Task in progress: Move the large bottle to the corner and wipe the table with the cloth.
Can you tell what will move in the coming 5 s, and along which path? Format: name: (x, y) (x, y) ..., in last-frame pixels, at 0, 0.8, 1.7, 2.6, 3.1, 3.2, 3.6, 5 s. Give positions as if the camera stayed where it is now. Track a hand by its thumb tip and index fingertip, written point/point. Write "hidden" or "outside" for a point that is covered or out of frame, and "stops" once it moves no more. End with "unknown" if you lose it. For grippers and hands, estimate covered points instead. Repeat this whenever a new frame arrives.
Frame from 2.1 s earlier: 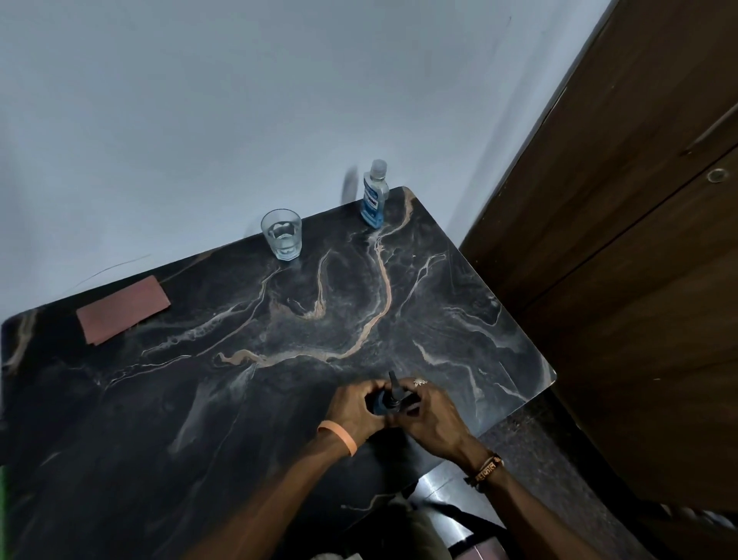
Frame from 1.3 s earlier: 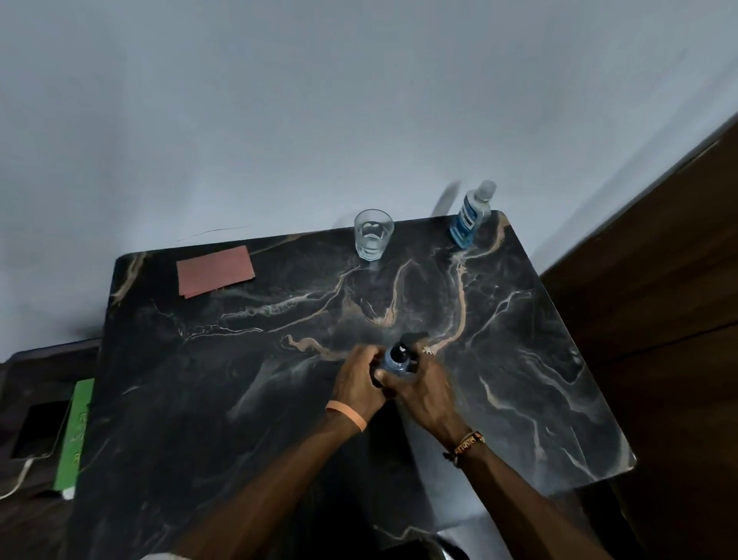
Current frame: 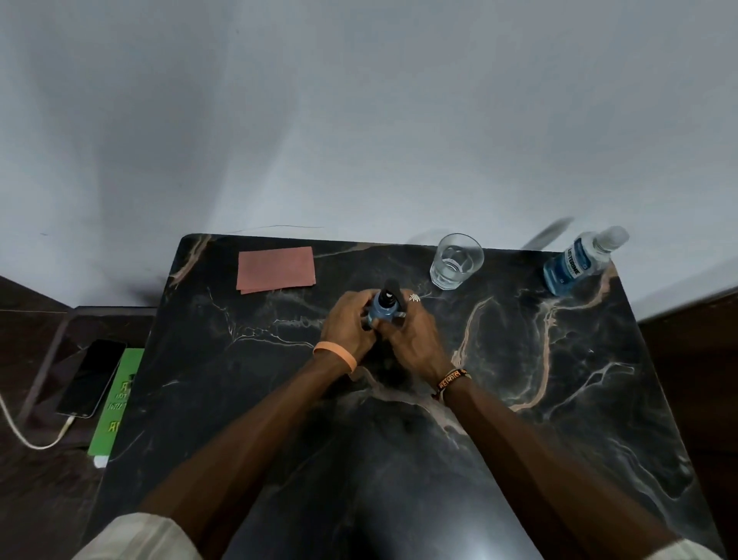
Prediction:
small blue pump bottle: (385, 307) (363, 254) stops
folded pink cloth: (276, 269) (276, 269) (374, 344) (399, 405) (400, 422) (406, 428) (406, 414) (263, 335)
left hand: (386, 317)/(382, 298) (353, 269)/(359, 254) (372, 359)/(381, 338) (325, 444)/(282, 381) (323, 445)/(279, 382) (323, 443)/(278, 380) (324, 443)/(279, 380) (193, 397)/(186, 372)
right hand: (373, 318)/(381, 300) (353, 265)/(365, 252) (411, 365)/(433, 345) (368, 430)/(363, 394) (381, 443)/(379, 394) (386, 437)/(386, 398) (379, 422)/(388, 383) (238, 347)/(241, 317)

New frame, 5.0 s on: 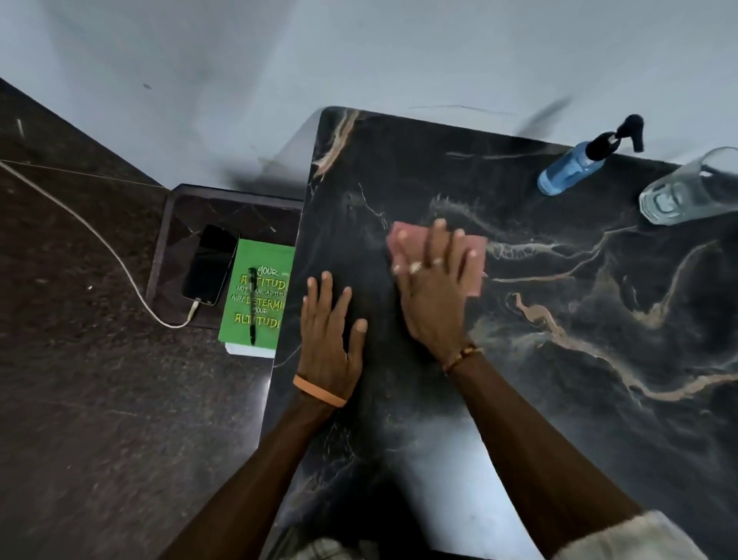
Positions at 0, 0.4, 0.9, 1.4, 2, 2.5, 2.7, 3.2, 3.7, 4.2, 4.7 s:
folded pink cloth: (437, 257) (392, 260) (576, 396) (708, 468) (674, 426) (737, 377) outside outside outside (669, 472) (661, 483)
left hand: (359, 317)/(345, 287) (374, 328)/(340, 285) (456, 364)/(438, 308) (510, 435)/(550, 351) (605, 455)/(638, 377) (657, 455)/(704, 354) (666, 459)/(700, 353) (668, 461)/(692, 352) (669, 460)/(695, 359) (609, 438)/(637, 423) (574, 419)/(583, 389)
right hand: (401, 266)/(404, 230) (367, 282)/(359, 247) (544, 402)/(547, 365) (674, 436)/(701, 421) (630, 428)/(647, 393) (708, 388)/(699, 355) outside outside (729, 502)/outside (635, 478)/(641, 443) (625, 475)/(635, 445)

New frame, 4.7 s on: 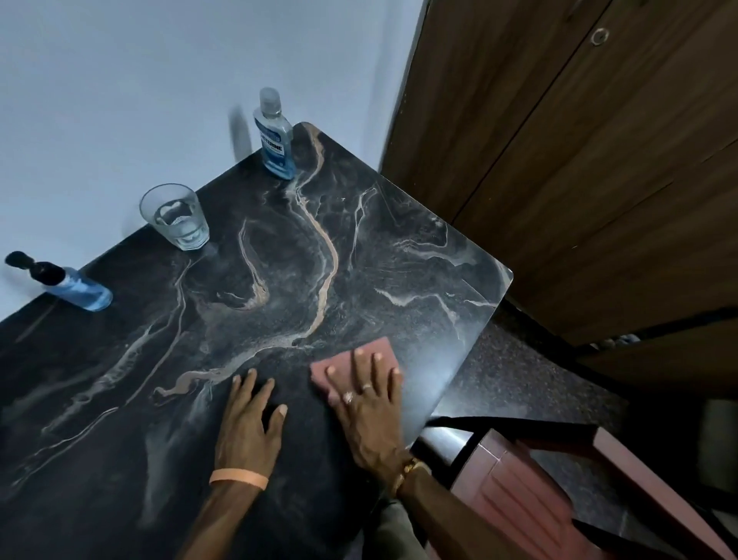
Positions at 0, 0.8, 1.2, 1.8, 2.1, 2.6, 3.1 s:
folded pink cloth: (356, 372) (321, 421) (220, 363) (134, 436) (65, 495) (283, 441) (299, 397)
left hand: (280, 406)/(269, 380) (290, 387)/(287, 364) (182, 407)/(176, 389) (70, 549)/(56, 533) outside (223, 472)/(224, 449) (247, 440)/(251, 418)
right hand: (333, 397)/(328, 369) (321, 468)/(294, 435) (212, 404)/(190, 381) (133, 475)/(106, 455) (83, 536)/(43, 533) (285, 489)/(268, 467) (292, 428)/(283, 403)

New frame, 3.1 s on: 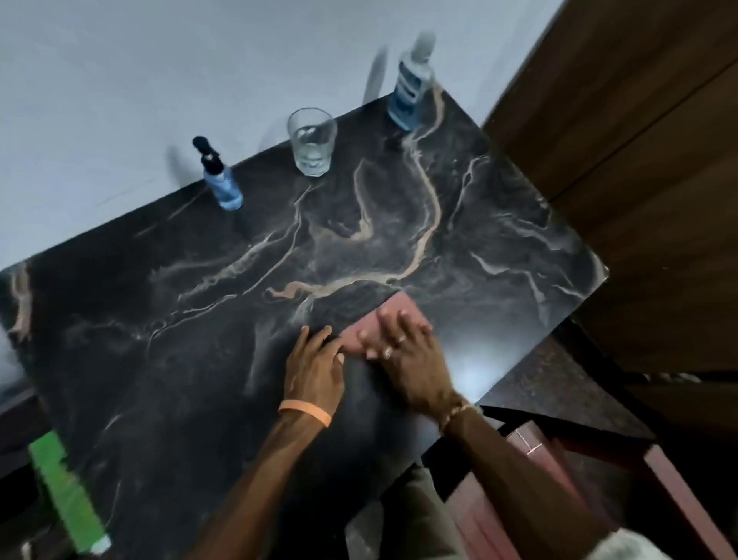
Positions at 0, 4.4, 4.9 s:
folded pink cloth: (385, 329) (349, 323) (396, 293)
right hand: (377, 353)/(368, 332) (381, 278)/(361, 275) unknown

